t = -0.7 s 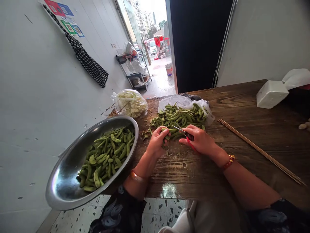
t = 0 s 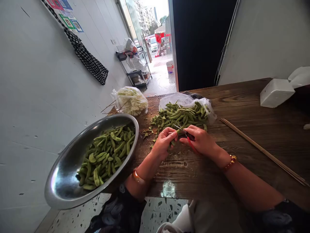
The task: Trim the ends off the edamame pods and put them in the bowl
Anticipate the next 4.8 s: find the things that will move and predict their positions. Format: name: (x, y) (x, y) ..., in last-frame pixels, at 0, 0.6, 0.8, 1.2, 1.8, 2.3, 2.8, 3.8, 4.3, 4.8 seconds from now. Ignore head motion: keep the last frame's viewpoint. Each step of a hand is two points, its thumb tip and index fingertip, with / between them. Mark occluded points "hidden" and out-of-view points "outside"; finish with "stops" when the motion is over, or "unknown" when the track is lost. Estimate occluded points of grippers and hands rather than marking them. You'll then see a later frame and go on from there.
handful of green edamame pods: (176, 135) (171, 132) (167, 133) (169, 136) (182, 132) (182, 133) (179, 132) (174, 135) stops
left hand: (178, 132)/(175, 134) (175, 128)/(173, 132) (169, 126)/(167, 130) (174, 130)/(170, 133) (181, 135)/(182, 132) (184, 138)/(183, 136) (182, 135)/(181, 135) (182, 137)/(180, 137) (182, 137)/(182, 137) (177, 132)/(175, 133)
right hand: (180, 140)/(182, 136) (181, 141)/(184, 138) (185, 135)/(186, 132) (191, 139)/(183, 136) (184, 136)/(182, 126) (182, 138)/(179, 126) (184, 135)/(181, 130) (181, 146)/(179, 137) (180, 144)/(182, 141) (182, 140)/(182, 134)

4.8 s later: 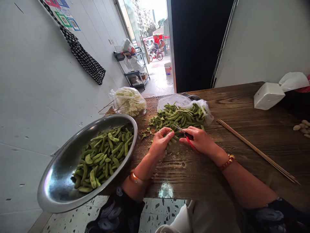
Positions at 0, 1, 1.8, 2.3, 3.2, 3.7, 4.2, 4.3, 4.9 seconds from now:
red-handled scissors: (186, 135) (183, 134) (183, 136) (184, 135) (194, 130) (195, 128) (205, 119) (206, 119) (208, 117)
left hand: (176, 133)/(174, 134) (173, 131)/(171, 133) (173, 131)/(170, 135) (171, 130)/(169, 135) (117, 150)/(121, 141) (106, 151)/(104, 143) (123, 138)/(120, 128) (144, 133)/(142, 123) (189, 121)/(187, 109)
right hand: (180, 141)/(181, 135) (179, 141)/(181, 136) (178, 144)/(181, 138) (180, 140)/(181, 137) (188, 132)/(188, 128) (189, 129)/(190, 125) (198, 119)/(197, 116) (199, 117)/(198, 115) (202, 113)/(199, 112)

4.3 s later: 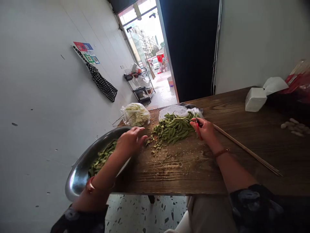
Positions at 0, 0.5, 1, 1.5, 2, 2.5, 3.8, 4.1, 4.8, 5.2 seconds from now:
red-handled scissors: (197, 124) (199, 122) (199, 122) (197, 126) (189, 133) (185, 134) (181, 140) stops
left hand: (146, 138)/(145, 131) (186, 127)/(184, 117) (178, 138)/(182, 133) (174, 134)/(175, 134) (169, 134)/(172, 133) (171, 137)/(171, 137) (177, 140)/(178, 140) (177, 140)/(177, 140) (168, 133)/(167, 134) (168, 133)/(167, 134)
right hand: (190, 123)/(191, 121) (193, 119)/(192, 119) (192, 120)/(193, 119) (190, 123)/(192, 122) (181, 133)/(183, 130) (178, 137)/(179, 133) (177, 145)/(178, 142) (177, 146)/(180, 143) (176, 142)/(177, 135) (175, 145)/(177, 136)

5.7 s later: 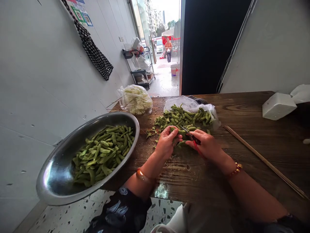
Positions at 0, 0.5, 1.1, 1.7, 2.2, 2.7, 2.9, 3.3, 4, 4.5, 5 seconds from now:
handful of green edamame pods: (178, 132) (176, 133) (180, 131) (181, 134) (180, 136) (179, 133) (180, 134) (181, 134) (163, 131) (167, 135) (173, 137)
left hand: (180, 130)/(177, 131) (177, 129)/(175, 129) (185, 135)/(185, 128) (188, 136)/(186, 136) (188, 138)/(186, 137) (180, 130)/(177, 130) (183, 132)/(179, 132) (184, 133)/(180, 133) (164, 125)/(163, 125) (171, 129)/(169, 126) (172, 142)/(173, 139)
right hand: (186, 143)/(187, 136) (187, 141)/(188, 134) (187, 141)/(187, 132) (185, 145)/(185, 136) (186, 144)/(187, 140) (186, 142)/(187, 132) (185, 144)/(186, 134) (186, 144)/(187, 133) (188, 139)/(189, 132) (190, 138)/(190, 131) (191, 137)/(190, 131)

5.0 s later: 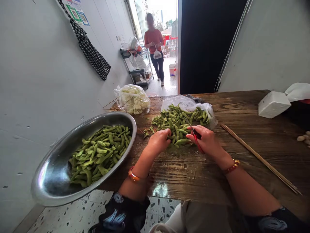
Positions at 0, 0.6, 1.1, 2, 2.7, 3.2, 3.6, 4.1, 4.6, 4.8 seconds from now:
red-handled scissors: (194, 134) (192, 137) (190, 139) (188, 138) (192, 137) stops
handful of green edamame pods: (170, 137) (175, 132) (178, 136) (179, 136) (179, 133) (166, 133) (165, 129) (168, 131) (169, 128) (171, 130)
left hand: (169, 141)/(171, 139) (180, 134)/(181, 134) (187, 139)/(187, 139) (186, 137)/(182, 141) (181, 132)/(179, 133) (169, 124)/(167, 128) (171, 128)/(169, 127) (169, 133)/(170, 132) (177, 129)/(176, 128) (178, 128)/(178, 130)
right hand: (187, 136)/(187, 130) (184, 141)/(184, 133) (182, 145)/(182, 135) (183, 145)/(185, 142) (183, 141)/(185, 134) (185, 137)/(186, 131) stops

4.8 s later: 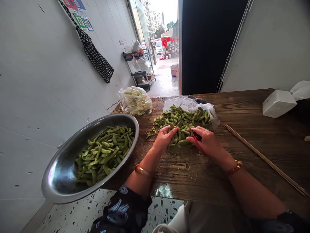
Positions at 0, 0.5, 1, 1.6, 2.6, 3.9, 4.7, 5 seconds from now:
red-handled scissors: (194, 135) (191, 137) (192, 137) (194, 136) (194, 137) (194, 136) (202, 127) (202, 127)
handful of green edamame pods: (172, 130) (179, 136) (180, 135) (179, 134) (183, 134) (178, 138) (172, 129) (124, 116)
left hand: (179, 128)/(180, 130) (187, 138)/(186, 140) (184, 134)/(187, 134) (184, 133)/(183, 136) (187, 138)/(182, 143) (182, 131)/(180, 134) (180, 128)/(174, 129) (131, 118)/(129, 118)
right hand: (187, 139)/(187, 132) (185, 143)/(186, 135) (186, 140)/(186, 133) (186, 142)/(186, 133) (186, 141)/(186, 136) (186, 141)/(187, 135) (195, 129)/(196, 125) (196, 129)/(197, 126)

